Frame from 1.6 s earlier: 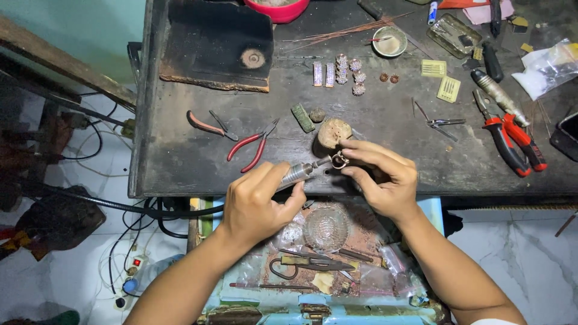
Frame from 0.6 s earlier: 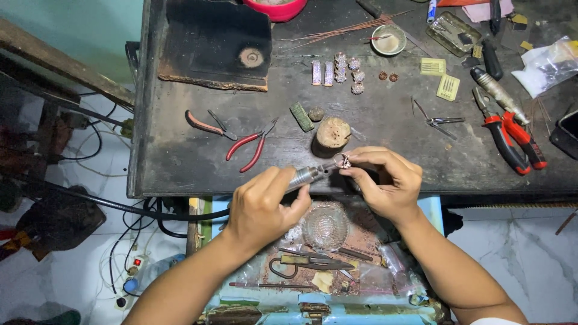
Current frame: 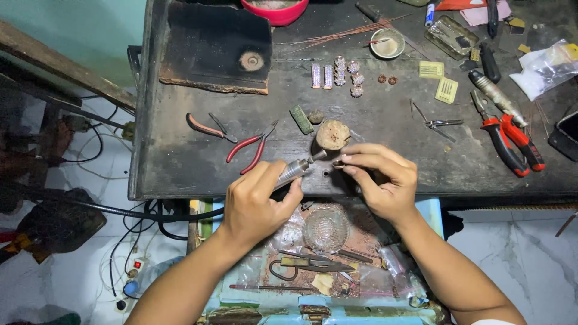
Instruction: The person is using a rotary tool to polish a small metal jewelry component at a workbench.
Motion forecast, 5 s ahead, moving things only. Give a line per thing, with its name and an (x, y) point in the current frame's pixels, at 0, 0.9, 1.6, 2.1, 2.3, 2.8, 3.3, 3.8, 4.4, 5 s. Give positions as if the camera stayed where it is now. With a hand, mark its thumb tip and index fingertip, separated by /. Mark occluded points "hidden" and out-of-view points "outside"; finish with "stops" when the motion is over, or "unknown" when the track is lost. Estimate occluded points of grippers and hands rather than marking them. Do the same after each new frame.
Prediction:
silver rotary tool handpiece: (293, 171) (302, 173) (305, 176) (305, 177) (307, 178) (303, 177) (289, 168) (300, 174) stops
left hand: (297, 177)/(287, 170) (304, 181)/(295, 172) (307, 185)/(297, 176) (307, 185)/(299, 177) (307, 185)/(299, 176) (305, 183)/(297, 174) (294, 174)/(285, 167) (304, 181)/(296, 173) stops

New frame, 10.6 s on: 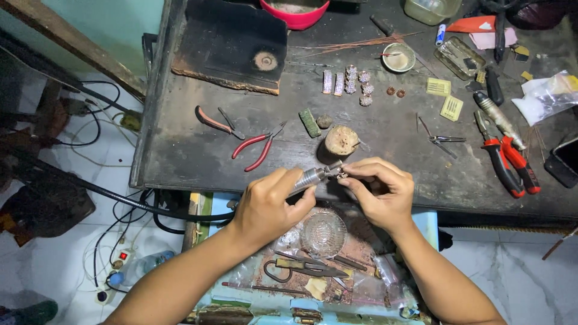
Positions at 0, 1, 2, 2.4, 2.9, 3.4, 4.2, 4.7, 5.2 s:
left hand: (314, 186)/(304, 180) (316, 191)/(307, 184) (307, 176)/(298, 168) (308, 178)/(299, 171) (314, 189)/(307, 182) (315, 188)/(306, 180) (312, 186)/(302, 178) (316, 194)/(309, 187) (314, 189)/(307, 182)

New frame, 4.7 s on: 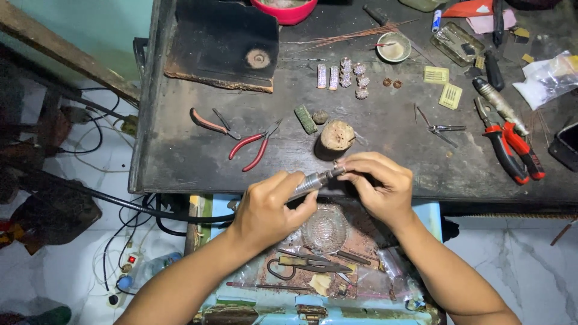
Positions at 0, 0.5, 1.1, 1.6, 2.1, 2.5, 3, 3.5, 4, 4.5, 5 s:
silver rotary tool handpiece: (311, 183) (308, 178) (310, 180) (303, 174) (306, 176) stops

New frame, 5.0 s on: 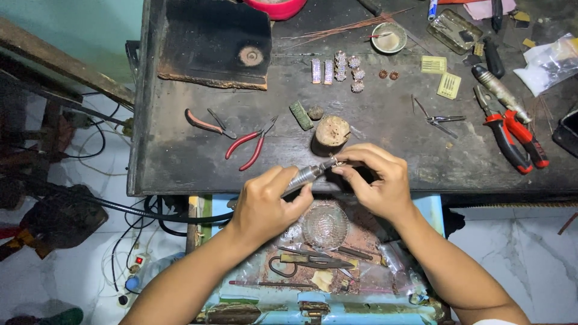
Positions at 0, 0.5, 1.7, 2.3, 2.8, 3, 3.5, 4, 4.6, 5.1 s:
right hand: (335, 163)/(337, 159) (334, 163)/(336, 157) (338, 162)/(342, 159) (336, 163)/(342, 162) (336, 163)/(344, 165) (336, 162)/(344, 164) (336, 163)/(344, 164) (337, 162)/(346, 168) stops

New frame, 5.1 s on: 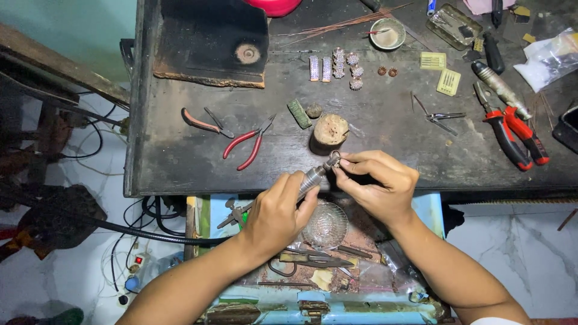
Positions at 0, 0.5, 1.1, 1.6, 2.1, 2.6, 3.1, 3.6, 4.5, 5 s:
silver rotary tool handpiece: (311, 179) (307, 174) (308, 175) (311, 181) (308, 178) (312, 182) (306, 178) (296, 172) (308, 182) (308, 182)
small metal ring: (335, 159) (336, 159) (338, 159) (338, 159) (341, 158) (340, 159) (338, 161) (339, 159) (347, 160) (346, 166)
left hand: (316, 190)/(308, 179) (312, 186)/(302, 177) (314, 187)/(305, 178) (317, 193)/(308, 184) (315, 190)/(305, 180) (317, 193)/(307, 184) (313, 188)/(303, 179) (304, 181)/(294, 174) (312, 192)/(303, 183) (312, 192)/(302, 183)
right hand: (336, 163)/(343, 170) (337, 164)/(343, 168) (339, 161)/(346, 165) (337, 162)/(346, 165) (339, 161)/(348, 166) (339, 163)/(348, 167) (338, 166)/(347, 166) (339, 160)/(345, 156) (345, 163)/(355, 156) (344, 168)/(355, 161)

